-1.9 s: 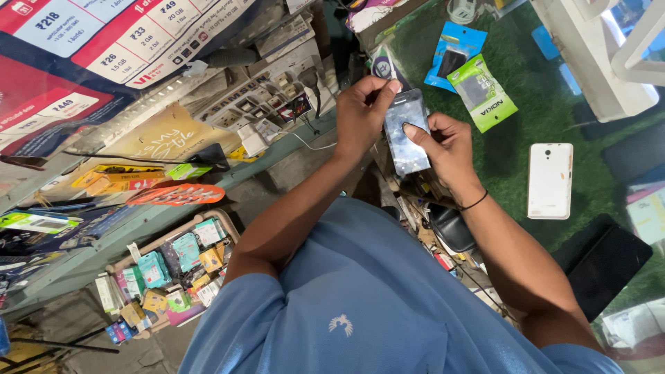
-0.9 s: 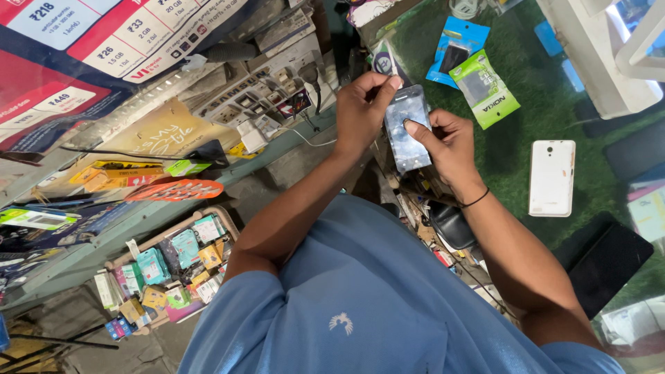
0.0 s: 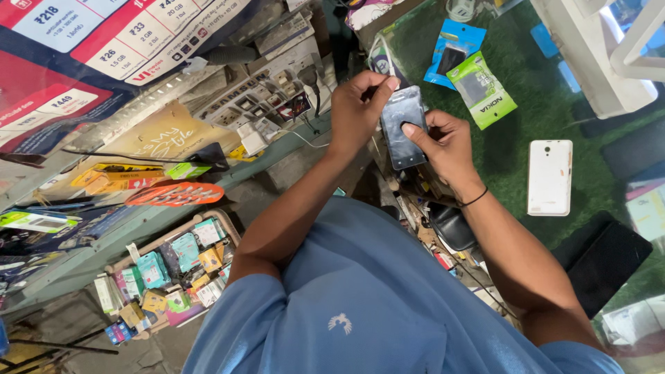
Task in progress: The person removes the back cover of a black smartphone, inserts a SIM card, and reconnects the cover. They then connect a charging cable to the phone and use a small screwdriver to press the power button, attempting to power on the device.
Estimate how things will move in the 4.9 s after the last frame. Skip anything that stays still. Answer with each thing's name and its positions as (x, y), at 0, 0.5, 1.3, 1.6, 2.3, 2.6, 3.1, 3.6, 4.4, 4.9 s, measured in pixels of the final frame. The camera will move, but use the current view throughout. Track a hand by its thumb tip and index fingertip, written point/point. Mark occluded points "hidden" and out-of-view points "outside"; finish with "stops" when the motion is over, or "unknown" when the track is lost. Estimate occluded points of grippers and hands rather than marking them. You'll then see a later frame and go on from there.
black smartphone: (405, 128) (405, 126) (404, 124) (408, 122) (414, 120) (414, 122) (418, 129) (413, 164) (404, 179) (399, 181)
white charging cable: (378, 39) (378, 36) (382, 37) (385, 37) (387, 39) (387, 41) (396, 55) (431, 125) (412, 133) (409, 142)
small blue screwdriver: hidden hidden hidden hidden (435, 132) (434, 133) (439, 139) (426, 131) (419, 149) (415, 148)
left hand: (394, 82)/(393, 86) (393, 81)/(392, 85) (391, 81)/(392, 82) (395, 124)/(393, 122) (411, 152)/(407, 137) (412, 151)/(406, 136) (408, 150)/(402, 138) (377, 156)/(390, 134) (377, 153)/(391, 143) (373, 156)/(387, 143)
right hand: (406, 129)/(411, 133) (405, 128)/(410, 130) (405, 126)/(413, 130) (409, 126)/(416, 130) (413, 128)/(420, 130) (413, 129)/(419, 130) (412, 138)/(417, 128) (408, 155)/(406, 139) (398, 156)/(402, 150) (397, 159)/(397, 149)

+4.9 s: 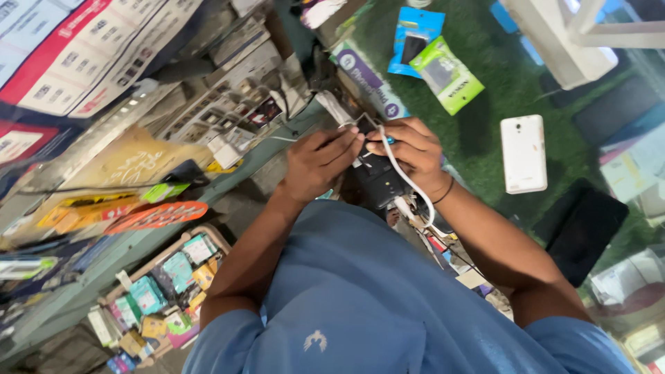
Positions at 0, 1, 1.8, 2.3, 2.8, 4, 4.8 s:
black smartphone: (378, 175) (351, 173) (373, 117) (374, 119) stops
white charging cable: (382, 135) (346, 127) (351, 53) (345, 54) (342, 58) (348, 42) (344, 44)
small blue screwdriver: (389, 140) (360, 134) (390, 133) hidden hidden hidden hidden
left hand: (349, 153)/(361, 139) (318, 157)/(341, 139) (365, 148)/(358, 141) (372, 150)/(367, 137) (375, 152)/(367, 136) (374, 75)/(370, 75) (370, 75)/(367, 77)
right hand: (373, 153)/(371, 144) (355, 159)/(351, 149) (370, 139)/(374, 134) (375, 131)/(376, 125) stops

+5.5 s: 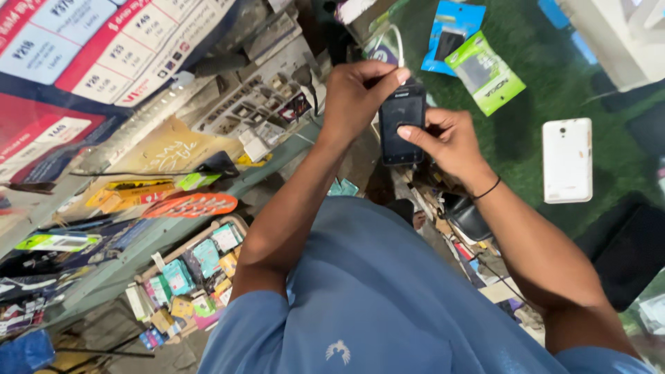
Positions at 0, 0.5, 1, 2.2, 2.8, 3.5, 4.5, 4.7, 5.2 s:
black smartphone: (402, 124) (401, 125) (397, 169) (416, 207) (411, 205) (406, 214) (395, 233) stops
white charging cable: (387, 29) (385, 34) (376, 90) (379, 145) (378, 145) (379, 155) stops
small blue screwdriver: hidden hidden (430, 197) (449, 236) (451, 224) (453, 209) (481, 229) stops
left hand: (403, 74)/(400, 76) (399, 73)/(397, 73) (391, 117)/(389, 119) (400, 183)/(400, 188) (411, 204)/(406, 201) (403, 214)/(406, 200) (389, 230)/(397, 211) stops
right hand: (405, 133)/(406, 133) (401, 132)/(398, 130) (398, 173)/(392, 166) (417, 216)/(413, 205) (414, 214)/(412, 204) (455, 223)/(434, 196) (469, 224)/(455, 216) (469, 224)/(456, 217) (461, 226)/(449, 221)

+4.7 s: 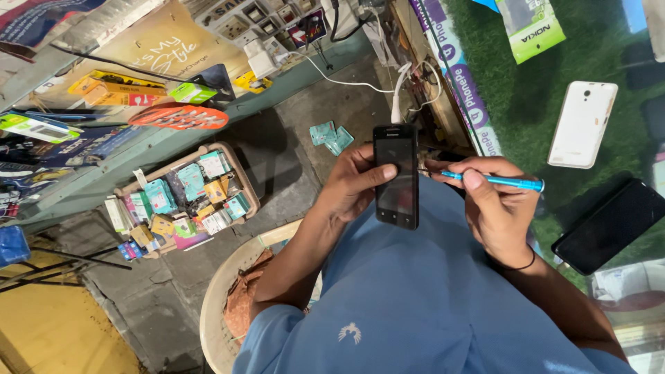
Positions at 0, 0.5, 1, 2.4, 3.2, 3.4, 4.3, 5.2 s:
black smartphone: (397, 176) (393, 174) (394, 174) (403, 168) (402, 164) (398, 162) stops
small blue screwdriver: (485, 180) (483, 182) (488, 172) (495, 161) (492, 157) (487, 153) stops
left hand: (392, 172)/(403, 155) (391, 170)/(402, 154) (393, 170)/(402, 154) (401, 165)/(409, 150) (400, 162)/(406, 149) (396, 160)/(403, 145) stops
right hand: (473, 174)/(461, 166) (464, 175)/(453, 168) (466, 166)/(459, 161) (475, 152)/(466, 155) (470, 148)/(462, 152) (468, 144)/(459, 149) (466, 143)/(454, 149) (469, 141)/(459, 143)

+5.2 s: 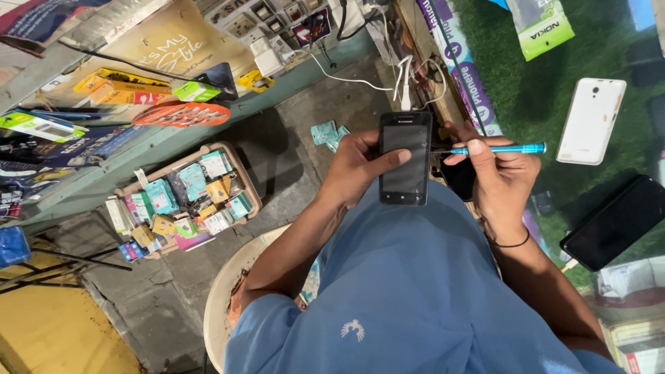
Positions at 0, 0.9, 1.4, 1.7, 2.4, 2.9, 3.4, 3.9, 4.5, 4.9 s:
black smartphone: (405, 158) (406, 157) (403, 156) (402, 153) (397, 151) (402, 150) (406, 149) (404, 146) (399, 137) (400, 137)
small blue screwdriver: (490, 150) (490, 149) (488, 147) (482, 145) (479, 144) (483, 143) (487, 142) (485, 143) (480, 138) (480, 137)
left hand: (405, 157)/(409, 142) (405, 156)/(410, 141) (403, 153)/(407, 140) (402, 150)/(405, 137) (399, 149)/(401, 134) (402, 149)/(405, 134) (406, 147)/(411, 131) (404, 143)/(409, 131) (400, 134)/(404, 124) (400, 134)/(404, 124)
right hand: (475, 141)/(464, 143) (474, 141)/(465, 144) (472, 138)/(462, 144) (470, 136)/(457, 143) (465, 134)/(452, 141) (470, 134)/(457, 141) (474, 133)/(463, 137) (472, 133)/(459, 137) (468, 127)/(455, 132) (467, 127)/(454, 133)

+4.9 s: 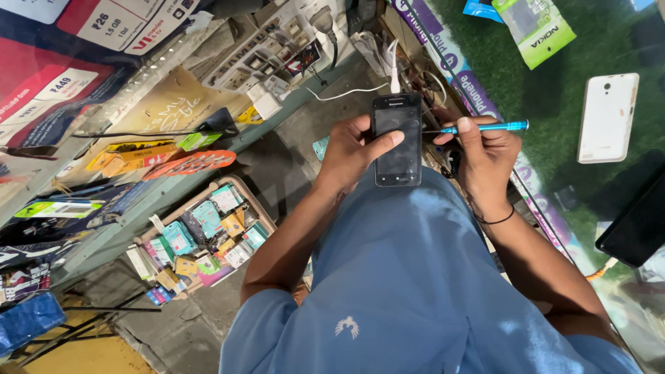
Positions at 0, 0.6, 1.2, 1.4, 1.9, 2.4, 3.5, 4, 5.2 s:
black smartphone: (398, 140) (397, 143) (410, 154) (413, 156) (424, 164) (423, 176) (436, 172) (439, 174) (442, 191)
white charging cable: (388, 82) (388, 82) (416, 78) (422, 74) (442, 81) (435, 96) (452, 99) (454, 96) (517, 145)
small blue screwdriver: (478, 127) (479, 132) (497, 167) (499, 180) (503, 208) (497, 229) (501, 226) (508, 229) (475, 275)
left hand: (397, 137)/(400, 126) (398, 139)/(400, 128) (411, 151)/(421, 139) (415, 153)/(426, 143) (427, 161)/(437, 153) (427, 175)/(432, 168) (439, 171)/(453, 163) (442, 172)/(454, 164) (448, 192)/(460, 192)
right hand: (463, 119)/(450, 127) (465, 124)/(453, 131) (483, 158)/(470, 159) (487, 169)/(473, 167) (495, 193)/(481, 191) (491, 212)/(477, 207) (495, 213)/(486, 206) (503, 214)/(489, 208) (478, 258)/(470, 245)

